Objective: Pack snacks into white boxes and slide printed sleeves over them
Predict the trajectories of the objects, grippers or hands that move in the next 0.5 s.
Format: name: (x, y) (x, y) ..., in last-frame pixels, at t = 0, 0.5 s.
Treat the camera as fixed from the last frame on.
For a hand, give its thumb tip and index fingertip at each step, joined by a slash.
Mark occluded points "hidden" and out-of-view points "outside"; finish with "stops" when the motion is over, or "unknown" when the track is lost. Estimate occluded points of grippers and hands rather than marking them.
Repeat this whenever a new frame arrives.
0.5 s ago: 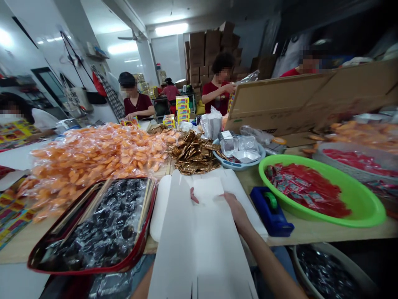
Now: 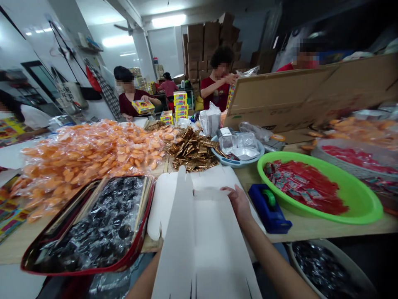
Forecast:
white folding box with yellow printed exterior: (205, 245) (216, 250)
right hand: (231, 186)/(224, 194) (220, 200)/(215, 198)

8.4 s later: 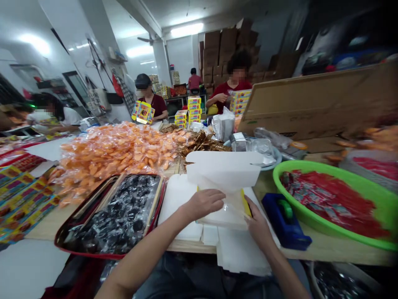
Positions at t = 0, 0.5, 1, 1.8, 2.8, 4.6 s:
white folding box with yellow printed exterior: (223, 198) (221, 196) (211, 188) stops
wrapped wooden chopsticks: (180, 199) (227, 211) (217, 203) (218, 201) (204, 197) (204, 197)
small foil tray: hidden hidden (252, 157) (258, 155) (237, 192) (224, 201)
left hand: (219, 205)/(221, 207) (208, 206)/(212, 213) (199, 200)/(205, 203) (202, 194)/(206, 195) (240, 194)/(236, 182) (205, 202)/(204, 194)
right hand: (244, 214)/(244, 195) (249, 208)/(243, 197) (254, 161)/(253, 162) (262, 158)/(261, 162) (241, 197)/(243, 205) (336, 209)/(332, 210)

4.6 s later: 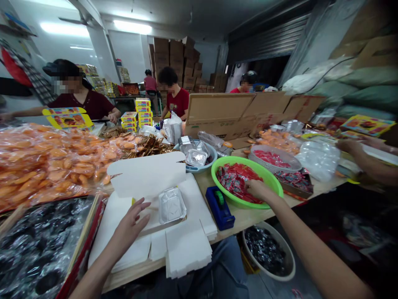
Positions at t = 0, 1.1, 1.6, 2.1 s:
red sauce sachet: hidden (188, 193) (170, 210) (170, 210)
left hand: (150, 215)/(151, 205) (160, 225)/(164, 215) (69, 218)/(73, 210) (61, 206)/(63, 205)
right hand: (247, 189)/(246, 191) (191, 189)/(196, 198) (182, 209)/(184, 198) (191, 213)/(191, 199)

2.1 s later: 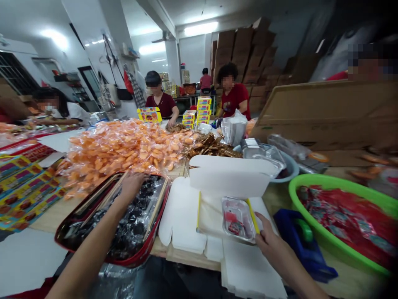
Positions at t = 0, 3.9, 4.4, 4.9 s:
black item in clear wrapper: (138, 179) (236, 212) stops
orange snack in clear wrapper: hidden (145, 159) (144, 160) (140, 176)
left hand: (147, 178)/(148, 178) (148, 151)/(145, 147) (145, 155)/(140, 150) (140, 168)/(145, 156)

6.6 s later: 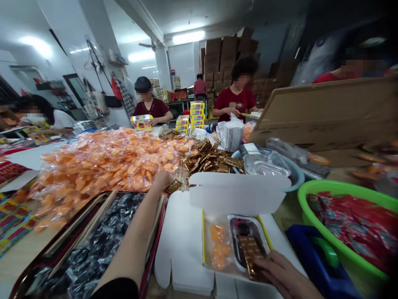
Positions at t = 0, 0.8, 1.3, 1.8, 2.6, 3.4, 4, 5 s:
white folding box with yellow printed exterior: (236, 223) (236, 223) (236, 223) (236, 223) (236, 223) (235, 224) (239, 243) (245, 281)
orange snack in clear wrapper: (220, 246) (220, 246) hidden hidden (223, 259) (220, 266) (220, 266) hidden
orange snack in clear wrapper: (168, 176) (227, 241) (225, 240) (228, 252) (227, 245) (225, 250) (225, 250) hidden
left hand: (172, 176)/(168, 175) (218, 227)/(210, 205) (240, 272)/(236, 239) (228, 256)/(242, 235) (219, 236)/(225, 223) (202, 197)/(199, 191) (217, 239)/(213, 214) outside/(223, 276)
right hand: (265, 264)/(253, 266) (265, 275)/(255, 266) (264, 292)/(251, 261) (249, 277)/(240, 256) (255, 279)/(247, 254) (268, 201)/(269, 197) (277, 235)/(264, 229) outside/(275, 278)

